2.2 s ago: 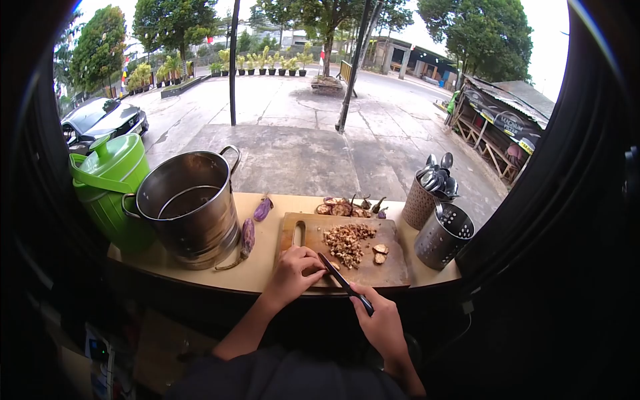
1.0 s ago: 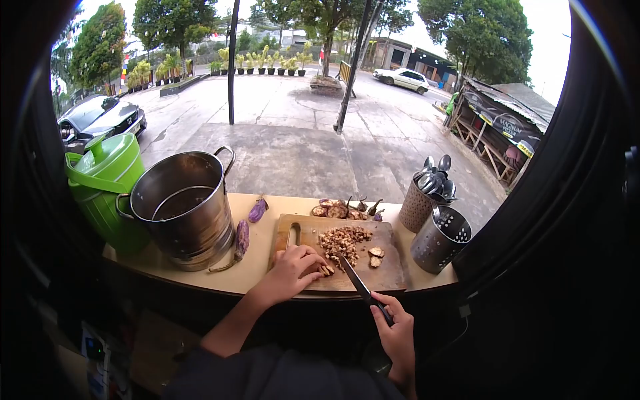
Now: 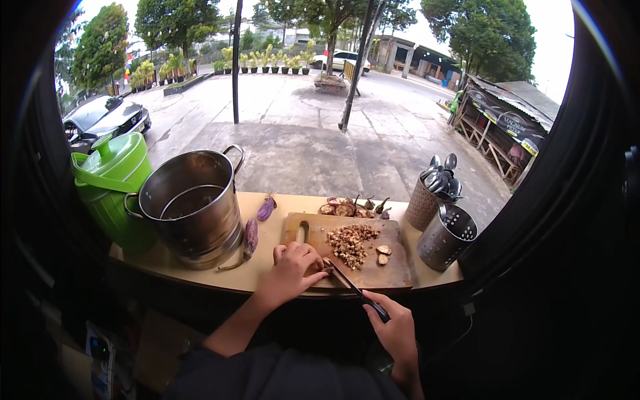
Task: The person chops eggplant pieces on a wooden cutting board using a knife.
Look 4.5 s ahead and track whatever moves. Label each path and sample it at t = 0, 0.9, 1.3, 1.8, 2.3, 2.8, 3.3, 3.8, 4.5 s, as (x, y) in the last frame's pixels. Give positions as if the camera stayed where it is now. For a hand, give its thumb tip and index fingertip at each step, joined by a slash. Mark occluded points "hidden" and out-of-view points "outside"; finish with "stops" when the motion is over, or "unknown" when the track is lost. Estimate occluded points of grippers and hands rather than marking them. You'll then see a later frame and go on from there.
eggplant slice: (326, 266) (341, 270) (341, 269) (339, 270) stops
left hand: (324, 276)/(320, 266) (341, 274)/(338, 270) (342, 275)/(338, 269) (339, 274)/(335, 269) stops

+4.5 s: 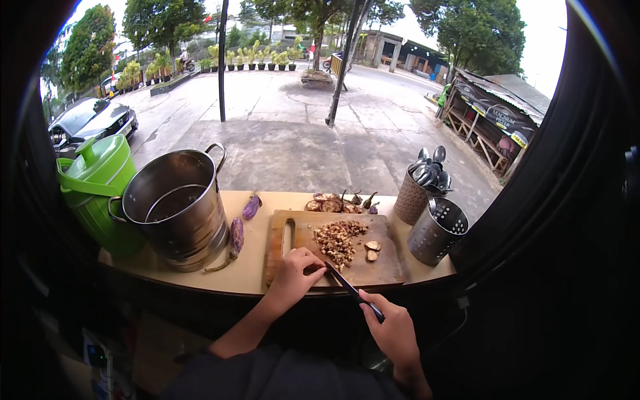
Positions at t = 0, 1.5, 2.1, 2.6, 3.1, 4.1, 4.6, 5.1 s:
black-handled kitchen knife: (354, 292) (350, 294) (342, 290) (341, 281) (339, 288) (341, 284) (336, 284) (330, 277)
eggplant slice: (323, 268) (315, 261) (311, 263) (311, 263) (305, 262) stops
left hand: (323, 270)/(321, 266) (314, 265)/(311, 257) (312, 266)/(309, 262) (312, 265)/(307, 261) (308, 265)/(305, 258) stops
right hand: (362, 307)/(362, 292) (361, 310)/(361, 295) (349, 307)/(350, 291) (348, 297)/(350, 284) (346, 303)/(346, 287) (349, 299)/(350, 284) (345, 301)/(345, 285) (339, 292)/(339, 279)

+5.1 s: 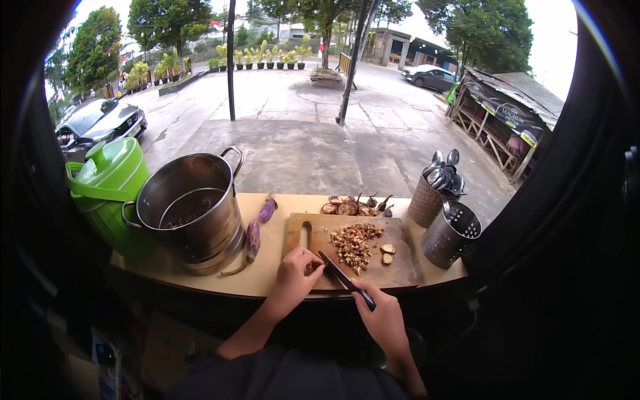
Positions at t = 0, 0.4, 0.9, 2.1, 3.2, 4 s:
black-handled kitchen knife: (347, 281) (346, 285) (338, 286) (368, 294) (394, 309) (366, 274)
eggplant slice: (387, 259) (387, 259) (387, 259) (387, 259) (375, 234) (322, 272)
left hand: (322, 268)/(319, 265) (320, 267)/(318, 262) (320, 269)/(318, 264) (334, 263)/(343, 250) (370, 236)/(371, 229) (317, 268)/(317, 263)
right hand: (356, 295)/(356, 283) (352, 301)/(356, 287) (343, 300)/(347, 288) (370, 309)/(380, 302) (392, 329)/(402, 323) (371, 292)/(376, 282)

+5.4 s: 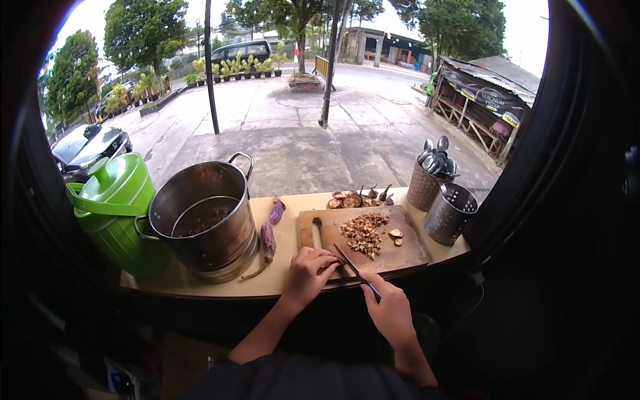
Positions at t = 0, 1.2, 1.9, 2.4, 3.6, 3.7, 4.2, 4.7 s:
black-handled kitchen knife: (357, 272) (355, 273) (351, 273) (351, 276) (351, 280) (353, 282) (376, 266) (366, 278)
right hand: (365, 287)/(364, 274) (361, 288)/(361, 275) (357, 285)/(357, 273) (359, 289)/(359, 275) (357, 297)/(357, 283) (361, 296)/(362, 282) (382, 280)/(382, 265) (374, 291)/(372, 275)

